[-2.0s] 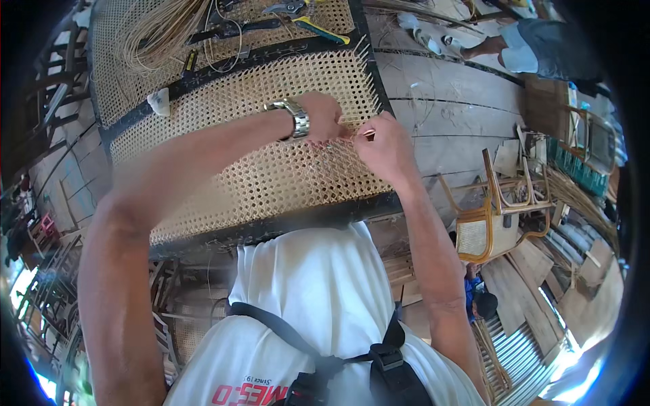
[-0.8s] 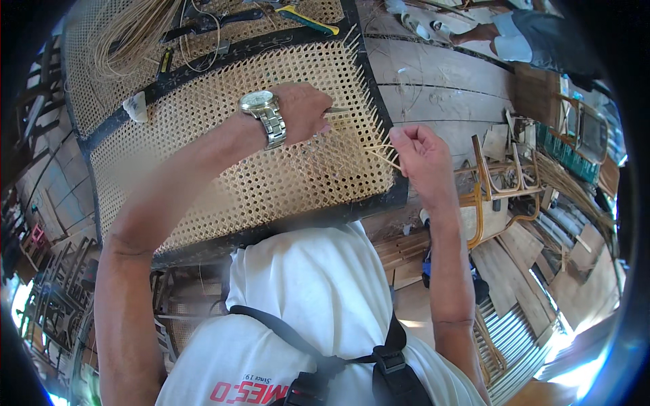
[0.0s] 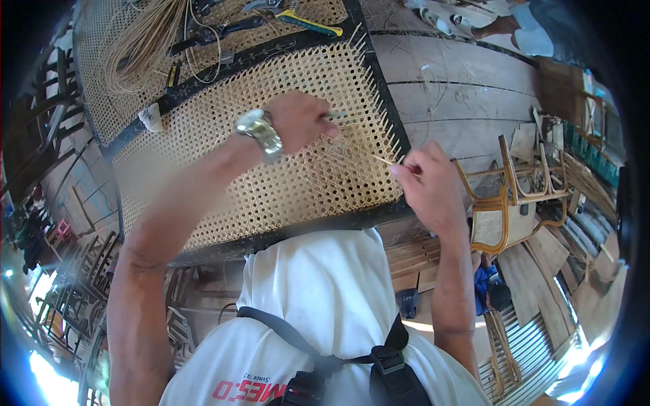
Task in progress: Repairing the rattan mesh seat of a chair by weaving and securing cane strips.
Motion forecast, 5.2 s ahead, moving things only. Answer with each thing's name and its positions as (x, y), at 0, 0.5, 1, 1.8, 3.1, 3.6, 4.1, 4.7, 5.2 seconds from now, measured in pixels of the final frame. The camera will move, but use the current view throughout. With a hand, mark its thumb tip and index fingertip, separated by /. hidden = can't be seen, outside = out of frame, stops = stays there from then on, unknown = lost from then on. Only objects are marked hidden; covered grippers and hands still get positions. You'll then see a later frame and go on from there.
long thin cane strip: (386, 160) (385, 148) (385, 155) (407, 171) (446, 246) (400, 154) hidden hidden (467, 133)
small metal weaving tool: (334, 116) (343, 116) (345, 116) (316, 108) (301, 173) (438, 391) hidden hidden (335, 202)
left hand: (335, 127)/(307, 128) (334, 129)/(332, 111) (346, 131)/(326, 123) (328, 122)/(310, 101) (313, 176)/(301, 169) (464, 401)/(472, 383) outside (468, 234)/(451, 203) (348, 203)/(339, 207)
right hand: (393, 166)/(413, 175) (381, 158)/(382, 150) (379, 158)/(382, 153) (424, 181)/(429, 198) (450, 307)/(451, 310) (557, 154)/(553, 148) (422, 146)/(424, 144) (442, 202)/(436, 194) (507, 126)/(507, 122)

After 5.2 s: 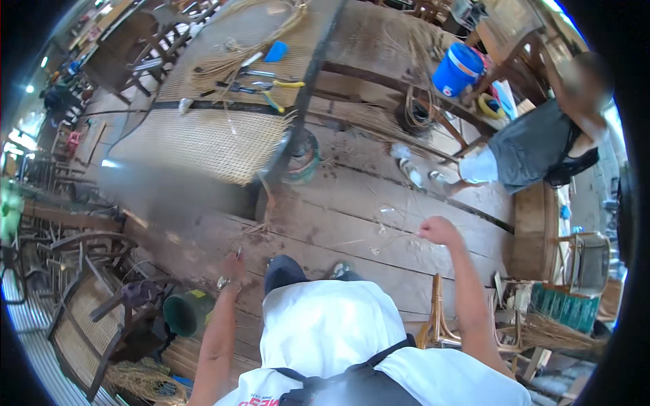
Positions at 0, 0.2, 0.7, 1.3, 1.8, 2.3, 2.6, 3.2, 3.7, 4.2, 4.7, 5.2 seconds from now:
long thin cane strip: (376, 239) (339, 248) (365, 250) (343, 201) hidden hidden hidden hidden hidden hidden hidden hidden
small metal weaving tool: (240, 252) (305, 250) hidden hidden hidden hidden hidden hidden hidden hidden hidden hidden
left hand: (248, 258)/(241, 260) (315, 251)/(305, 239) (247, 275)/(238, 276) (333, 206)/(332, 223) (272, 245)/(266, 254) (340, 150)/(328, 155) (377, 170)/(359, 168) (362, 218)/(349, 211) (358, 232)/(341, 228) (357, 229)/(341, 224) (351, 213)/(341, 218) (391, 172)/(379, 177)
right hand: (419, 237)/(422, 236) (354, 254)/(357, 253) (424, 242)/(427, 241) (344, 214)/(342, 214) (453, 237)/(455, 238) (427, 233)/(427, 235) (425, 229)/(424, 232) (408, 223)/(399, 231) (422, 246)/(421, 247) (414, 209)/(407, 216) (427, 236)/(431, 240) (418, 220)/(415, 221)

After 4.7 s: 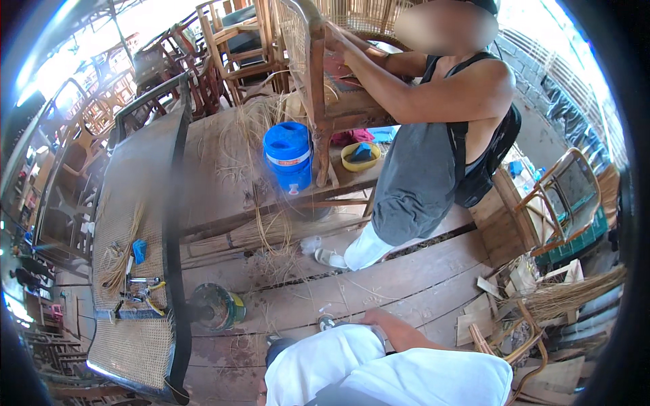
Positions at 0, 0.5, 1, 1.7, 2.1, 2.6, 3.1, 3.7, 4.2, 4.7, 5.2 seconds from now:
long thin cane strip: hidden hidden hidden (175, 383) (175, 383) (175, 383) (175, 383) (131, 328) (157, 349) (107, 323) (120, 331)
small metal weaving tool: hidden hidden hidden (154, 380) (133, 375) (133, 375) (135, 376) (145, 344) stops
white lump of wax or sponge: (113, 317) (113, 317) (113, 317) (113, 317) (113, 317) (115, 315) (112, 312) (130, 314) (166, 339) (154, 345) (146, 335)
left hand: (267, 346)/(266, 349) (276, 301)/(274, 304) (261, 366)/(270, 376) (156, 380)/(157, 379) (130, 367)/(132, 373) (132, 369)/(132, 374) (133, 370)/(132, 375) (145, 343)/(145, 349) (160, 342)/(159, 343) (136, 339)/(132, 340) (158, 343)/(155, 346)
right hand: (354, 323)/(364, 320) (331, 322)/(332, 320) (323, 334)/(325, 331) (242, 318)/(247, 311) (154, 342)/(148, 335) (122, 319)/(117, 312) (119, 317)/(115, 320) (129, 316)/(130, 309) (165, 335)/(166, 330) (154, 350)/(155, 345) (137, 334)/(139, 331)

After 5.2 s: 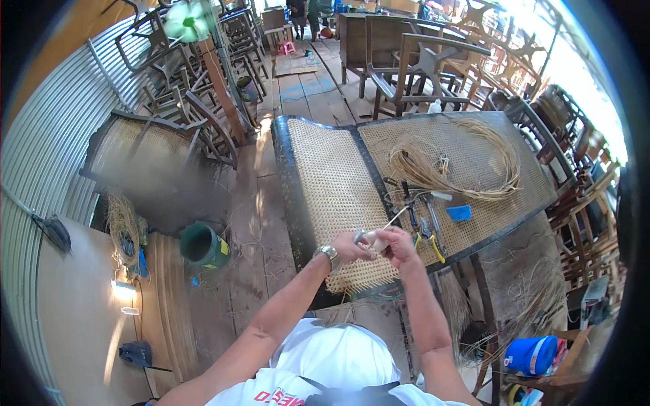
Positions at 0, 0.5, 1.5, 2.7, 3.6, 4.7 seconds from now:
long thin cane strip: (391, 220) (395, 202) (408, 198) (380, 221) (372, 249) (367, 231)
small metal weaving tool: (361, 238) (350, 232) (323, 218) hidden hidden (345, 205)
white lump of wax or sponge: (379, 242) (447, 200) (458, 148) (421, 225) (422, 211) (422, 211)
black and yellow screwdriver: (391, 182) (391, 182) (391, 182) (372, 147) (374, 155) (374, 155)
left hand: (371, 259)/(362, 248) (376, 211)/(373, 215) (341, 229)/(335, 218) (367, 136)/(368, 136) (377, 132)/(378, 132) (344, 210)/(343, 206)
right hand: (378, 230)/(380, 230) (452, 201)/(453, 191) (455, 151)/(453, 148) (421, 232)/(429, 235) (389, 294)/(392, 297) (360, 253)/(366, 255)

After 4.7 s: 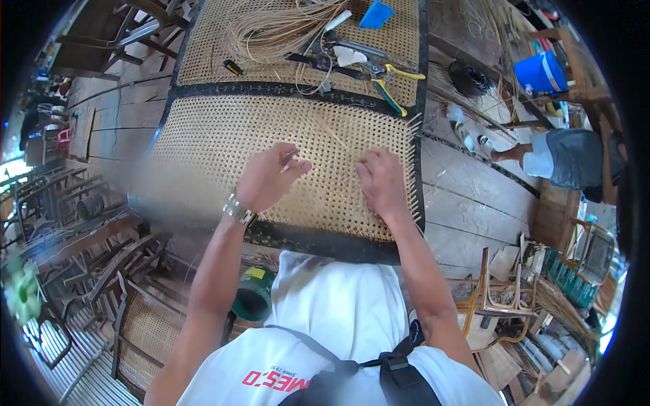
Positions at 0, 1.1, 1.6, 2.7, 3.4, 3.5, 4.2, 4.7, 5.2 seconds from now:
long thin cane strip: (333, 137) (383, 182) (387, 184) (375, 176) (375, 176) (375, 176) (376, 175) (355, 132) (375, 169)
small metal weaving tool: (294, 156) (367, 180) (367, 179) hidden (364, 169) (363, 170) (359, 174) (327, 66) (376, 146)
left hand: (304, 164)/(291, 158) (361, 184)/(363, 185) (361, 171)/(351, 171) (369, 162)/(351, 153) (367, 171)/(352, 169) (365, 170)/(349, 166) (373, 170)/(354, 176) (325, 77)/(305, 73) (367, 162)/(362, 147)
right hand: (362, 165)/(367, 158) (396, 183)/(399, 181) (403, 182)/(407, 183) (386, 173)/(388, 174) (386, 175)/(394, 181) (388, 175)/(397, 182) (376, 177)/(381, 180) (394, 184)/(396, 183) (387, 177)/(400, 177)

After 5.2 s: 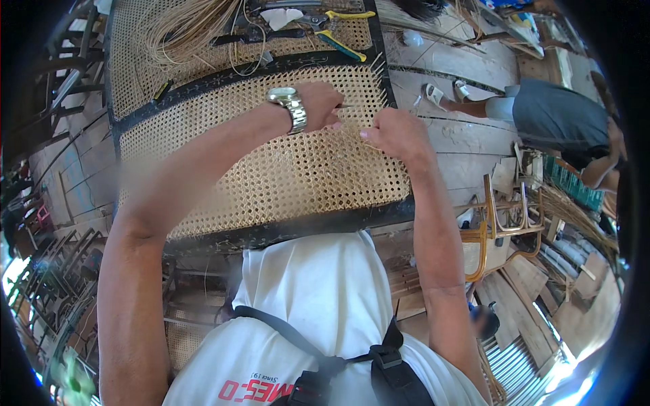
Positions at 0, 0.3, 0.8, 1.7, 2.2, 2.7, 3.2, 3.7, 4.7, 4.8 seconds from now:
long thin cane strip: (350, 130) (356, 143) (346, 136) (350, 134) (276, 74) (355, 135) (359, 136) (359, 136) (288, 56) (322, 59)
small metal weaving tool: (343, 106) (349, 117) (341, 108) (340, 109) (259, 39) (322, 117) (336, 135) (317, 104) (259, 21) hidden
left hand: (340, 126)/(328, 110) (344, 134)/(327, 122) (334, 122)/(315, 115) (337, 128)/(315, 120) (260, 52)/(232, 50) (316, 108)/(305, 110) (320, 128)/(308, 130) (330, 138)/(326, 135) (267, 33)/(232, 39) (288, 44)/(256, 53)
right hand: (366, 135)/(379, 129) (372, 152)/(386, 159) (367, 150)/(384, 159) (369, 146)/(372, 147) (326, 121)/(330, 120) (385, 131)/(382, 129) (382, 137)/(385, 138) (378, 136)/(382, 138) (328, 98)/(317, 91) (358, 86)/(343, 85)

